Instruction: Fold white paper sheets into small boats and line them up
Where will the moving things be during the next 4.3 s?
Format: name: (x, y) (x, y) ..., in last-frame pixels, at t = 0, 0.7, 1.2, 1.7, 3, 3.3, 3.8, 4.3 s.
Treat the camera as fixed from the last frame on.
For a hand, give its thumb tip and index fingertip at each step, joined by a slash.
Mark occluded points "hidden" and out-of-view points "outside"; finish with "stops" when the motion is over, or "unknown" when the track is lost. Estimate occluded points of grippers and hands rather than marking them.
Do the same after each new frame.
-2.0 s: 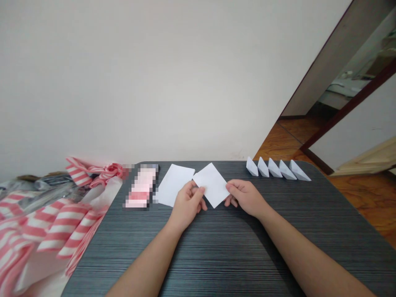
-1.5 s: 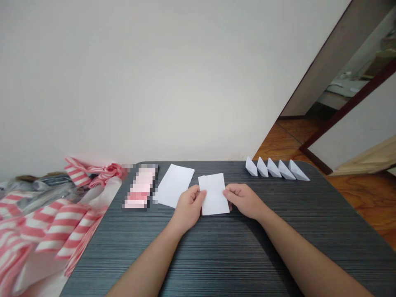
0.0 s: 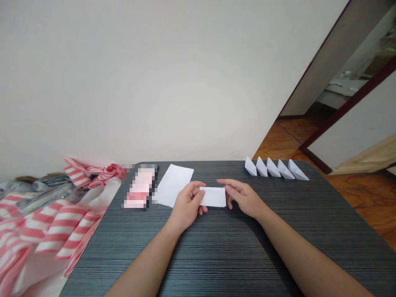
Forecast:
left hand: (206, 190)/(206, 186) (207, 192)/(207, 188) (207, 191)/(207, 188) (211, 195)/(214, 195) (209, 192)/(211, 198) (206, 191)/(208, 199) (202, 188)/(204, 196) (201, 186)/(204, 191)
right hand: (226, 187)/(217, 183) (224, 189)/(219, 196) (224, 189)/(221, 198) (221, 194)/(220, 202) (220, 193)/(223, 203) stops

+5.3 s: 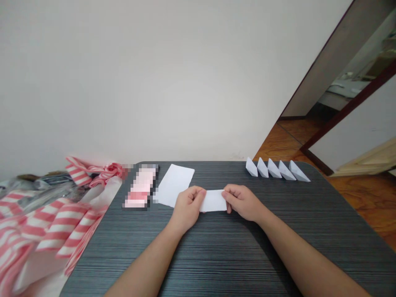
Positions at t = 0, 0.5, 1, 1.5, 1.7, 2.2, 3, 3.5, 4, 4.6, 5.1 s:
left hand: (205, 192)/(207, 198) (206, 191)/(207, 197) (210, 192)/(210, 192) (206, 189)/(208, 192) (209, 191)/(211, 195) (215, 199)/(214, 196) (210, 194)/(211, 197) (211, 196)/(212, 197) stops
right hand: (222, 193)/(227, 204) (223, 191)/(225, 202) (222, 194)/(224, 201) (222, 201)/(218, 197) (221, 199)/(221, 198) (220, 195)/(222, 197) (224, 191)/(222, 197) (222, 193)/(225, 202) stops

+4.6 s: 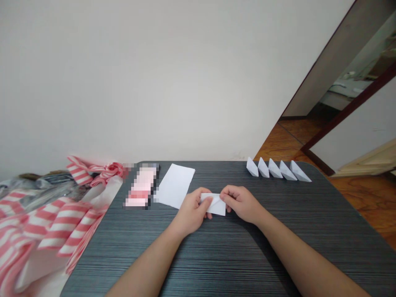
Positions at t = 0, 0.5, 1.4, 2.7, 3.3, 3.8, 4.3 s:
folded white paper sheet: (215, 204) (215, 204) (216, 201) (215, 198) stops
left hand: (212, 198)/(213, 198) (213, 198)/(214, 198) (215, 199)/(212, 192) (215, 198)/(212, 193) (214, 197)/(210, 190) (210, 193)/(209, 181) (215, 198)/(216, 205)
right hand: (221, 196)/(222, 202) (221, 196)/(223, 204) (223, 194)/(225, 202) (224, 193)/(227, 206) (226, 189)/(228, 201) (225, 195)/(217, 193) (224, 195)/(227, 204)

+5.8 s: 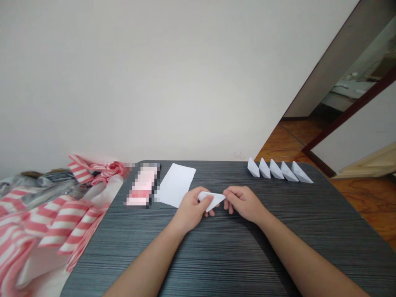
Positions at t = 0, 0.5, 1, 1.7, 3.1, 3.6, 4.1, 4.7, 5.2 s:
left hand: (215, 195)/(213, 198) (214, 195)/(214, 197) (215, 196)/(214, 198) (216, 199)/(216, 201) (210, 192)/(214, 204) (208, 190)/(212, 202) (209, 192)/(213, 196) (214, 197)/(216, 198) (216, 200)/(216, 198)
right hand: (224, 192)/(225, 205) (223, 194)/(225, 204) (223, 196)/(224, 203) (221, 198)/(223, 204) (224, 193)/(228, 205) (227, 189)/(225, 199) (225, 193)/(229, 203) (222, 196)/(217, 194) (221, 195)/(222, 199)

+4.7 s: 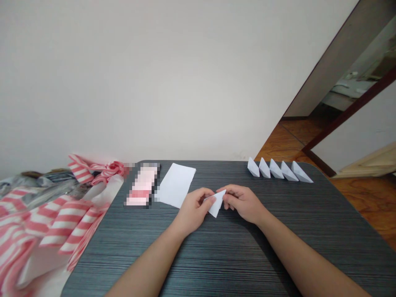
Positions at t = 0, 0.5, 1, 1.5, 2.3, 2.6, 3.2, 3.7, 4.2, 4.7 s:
folded white paper sheet: (216, 202) (216, 202) (220, 207) (216, 199) (216, 194) (215, 201) (214, 200) (213, 199) (215, 199) (217, 198)
left hand: (215, 198)/(217, 198) (217, 201)/(216, 198) (220, 205)/(220, 206) (215, 196)/(216, 199) (209, 191)/(214, 196) (217, 199)/(217, 202) stops
right hand: (223, 197)/(217, 194) (222, 196)/(223, 200) (220, 197)/(224, 201) (222, 196)/(224, 203) (227, 190)/(225, 198) (222, 200)/(219, 201) (222, 208)/(220, 203) (222, 203)/(221, 208) (224, 197)/(223, 202) (225, 193)/(224, 197)

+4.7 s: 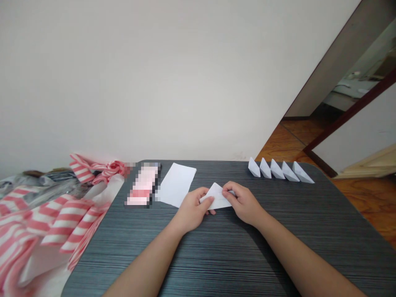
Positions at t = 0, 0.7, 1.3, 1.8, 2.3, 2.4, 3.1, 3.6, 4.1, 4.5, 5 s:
left hand: (215, 198)/(218, 197) (215, 196)/(217, 196) (216, 200)/(215, 200) (213, 195)/(213, 197) (208, 189)/(210, 189) (208, 189)/(210, 189) (206, 189)/(205, 183) (215, 198)/(216, 187) (213, 196)/(214, 200) (212, 194)/(212, 195) (212, 195)/(213, 199)
right hand: (225, 193)/(224, 197) (223, 195)/(221, 193) (220, 202)/(222, 205) (222, 197)/(225, 202) (225, 193)/(225, 200) (225, 192)/(225, 199) (233, 184)/(225, 181) (228, 192)/(223, 193) (224, 197)/(219, 185) (224, 195)/(220, 192) (224, 195)/(219, 192)

